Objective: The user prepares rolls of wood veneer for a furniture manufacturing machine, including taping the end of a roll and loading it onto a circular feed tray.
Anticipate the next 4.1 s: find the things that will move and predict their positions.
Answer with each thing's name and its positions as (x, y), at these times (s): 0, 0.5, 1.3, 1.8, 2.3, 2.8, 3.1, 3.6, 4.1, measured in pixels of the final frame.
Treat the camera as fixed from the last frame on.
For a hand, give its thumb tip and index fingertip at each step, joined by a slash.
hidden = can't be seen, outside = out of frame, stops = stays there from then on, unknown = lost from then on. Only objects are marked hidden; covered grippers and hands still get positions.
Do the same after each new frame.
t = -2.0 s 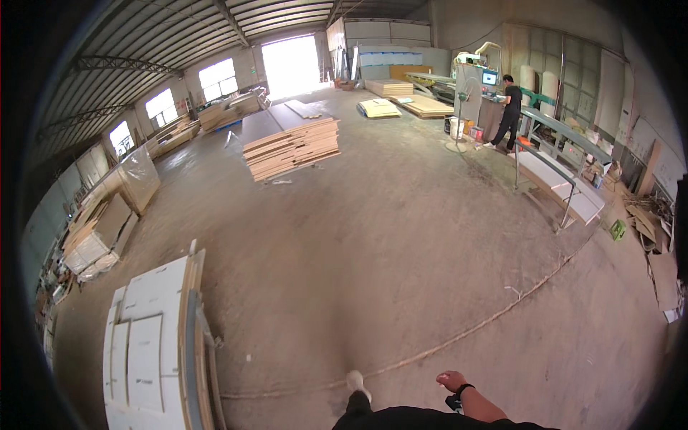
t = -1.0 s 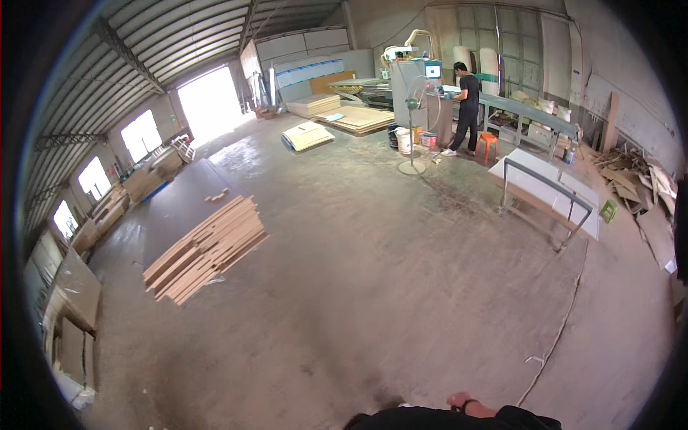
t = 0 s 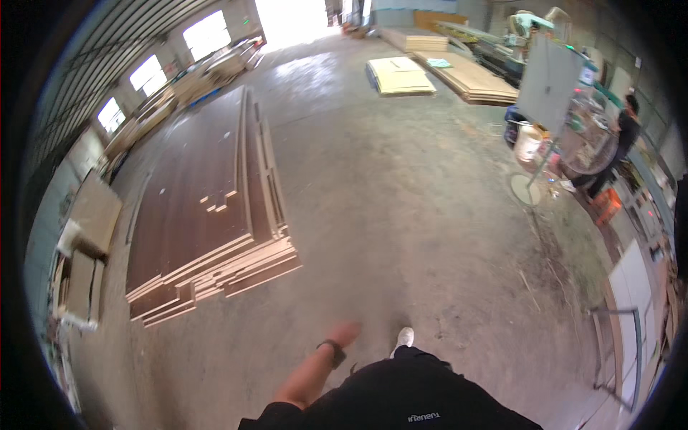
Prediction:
left hand: (359, 328)/(359, 324) (349, 257)/(348, 260) (315, 175)/(317, 180) (305, 136)/(305, 139) (309, 110)/(309, 112) (308, 100)/(308, 103) (313, 74)/(313, 76) (315, 73)/(315, 74) (318, 66)/(317, 68)
right hand: (446, 386)/(446, 387) (441, 224)/(441, 226) (393, 145)/(396, 150) (362, 111)/(363, 114) (358, 98)/(360, 102) (351, 76)/(353, 78) (355, 79)/(355, 81) (351, 64)/(353, 66) (342, 58)/(342, 61)

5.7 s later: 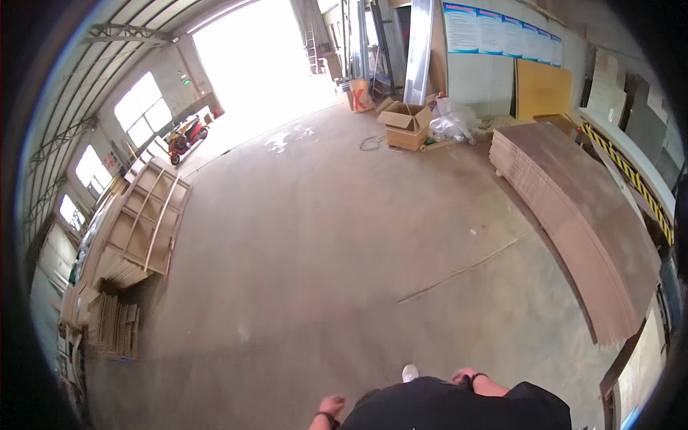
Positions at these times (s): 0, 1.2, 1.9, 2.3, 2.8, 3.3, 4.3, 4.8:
left hand: (345, 400)/(346, 397) (313, 218)/(313, 221) (309, 148)/(309, 151) (307, 139)/(306, 141) (306, 136)/(306, 138) (308, 104)/(309, 105) (320, 88)/(321, 89) (338, 84)/(340, 84)
right hand: (455, 382)/(455, 380) (386, 200)/(388, 204) (358, 143)/(360, 146) (353, 129)/(353, 131) (344, 108)/(345, 109) (342, 102)/(341, 104) (340, 89)/(341, 93) (335, 81)/(336, 85)

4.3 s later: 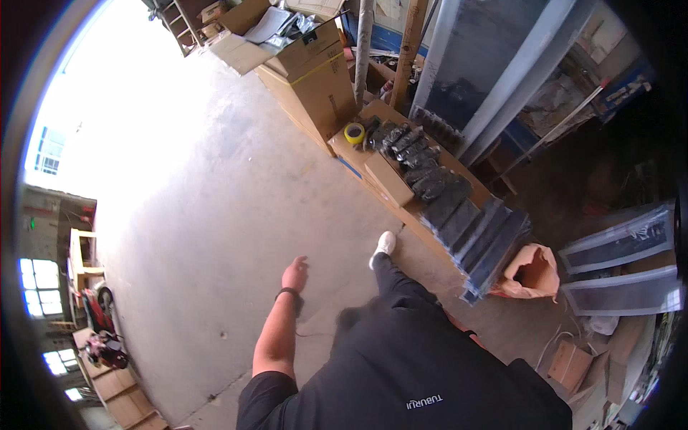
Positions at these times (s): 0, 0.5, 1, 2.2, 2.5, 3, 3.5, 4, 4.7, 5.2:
yellow tape roll: (354, 133) (354, 133) (345, 140) (463, 385) outside outside outside outside outside outside
left hand: (300, 271)/(302, 265) (338, 184)/(340, 177) (339, 165)/(344, 160) (455, 367)/(451, 360) outside outside outside outside outside outside
right hand: (437, 306)/(432, 303) (409, 284)/(405, 287) (347, 333)/(347, 338) (427, 423)/(431, 418) outside outside outside outside outside outside

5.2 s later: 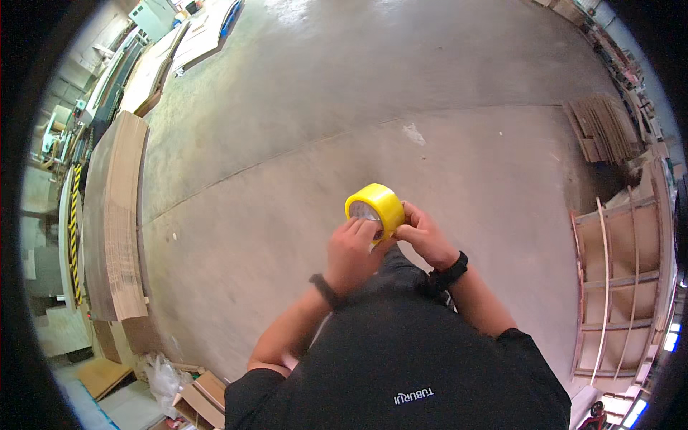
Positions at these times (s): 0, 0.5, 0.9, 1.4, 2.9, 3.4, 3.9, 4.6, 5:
yellow tape roll: (374, 213) (308, 69) (293, 26) outside outside outside outside outside outside
left hand: (391, 237)/(379, 231) (323, 78)/(313, 76) (301, 30)/(295, 29) (295, 1)/(292, 2) outside outside outside outside outside
right hand: (393, 227)/(384, 211) (326, 63)/(322, 56) (308, 21)/(309, 20) outside outside outside outside outside outside

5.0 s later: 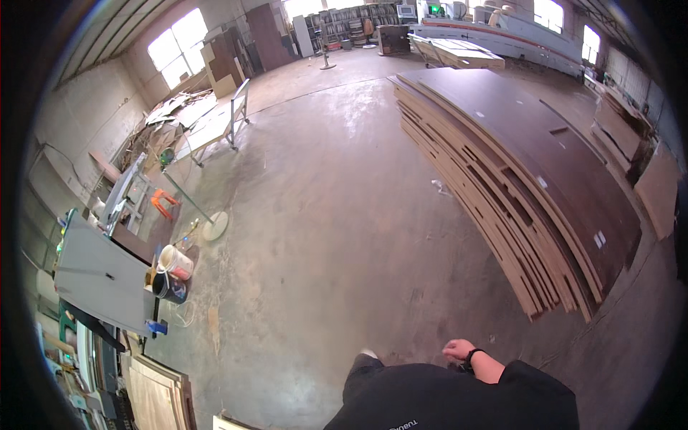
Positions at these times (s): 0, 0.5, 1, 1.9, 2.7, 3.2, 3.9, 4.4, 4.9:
yellow tape roll: (336, 365) (313, 278) (312, 207) (325, 96) (343, 70) (351, 60) (363, 39) (364, 34) (364, 32)
left hand: (330, 422)/(329, 426) (311, 270)/(310, 272) (314, 200)/(313, 203) (326, 94)/(325, 96) (338, 95)/(336, 97) (351, 59)/(351, 59) (363, 40)/(363, 40) (364, 35)/(364, 36) (364, 33)/(364, 33)
right hand: (442, 350)/(445, 349) (411, 242)/(414, 245) (399, 198)/(404, 202) (377, 117)/(378, 122) (382, 82)/(384, 85) (383, 76)/(385, 78) (364, 36)/(365, 37) (365, 33)/(366, 33) (366, 29)/(366, 29)

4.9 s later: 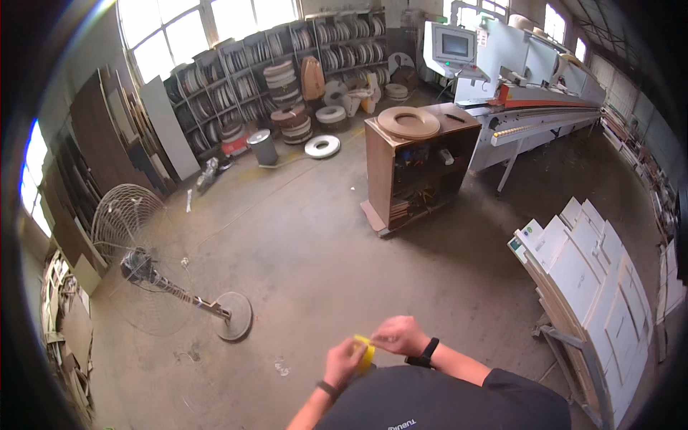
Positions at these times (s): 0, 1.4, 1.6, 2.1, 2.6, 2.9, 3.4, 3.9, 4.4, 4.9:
yellow tape roll: (363, 353) (335, 134) (348, 127) (356, 124) (362, 119) (364, 115) (369, 116) (380, 120) (382, 121) (362, 118)
left hand: (363, 344)/(360, 343) (338, 132)/(336, 133) (351, 127)/(349, 128) (359, 122)/(358, 123) (368, 121)/(366, 121) (370, 117)/(368, 117) (381, 118)/(377, 119) (393, 122)/(389, 122) (393, 124)/(389, 125) (371, 117)/(373, 120)
right hand: (376, 338)/(379, 336) (384, 135)/(402, 127) (381, 132)/(399, 126) (380, 131)/(397, 125) (379, 131)/(397, 126) (378, 130)/(395, 125) (378, 129)/(391, 125) stops

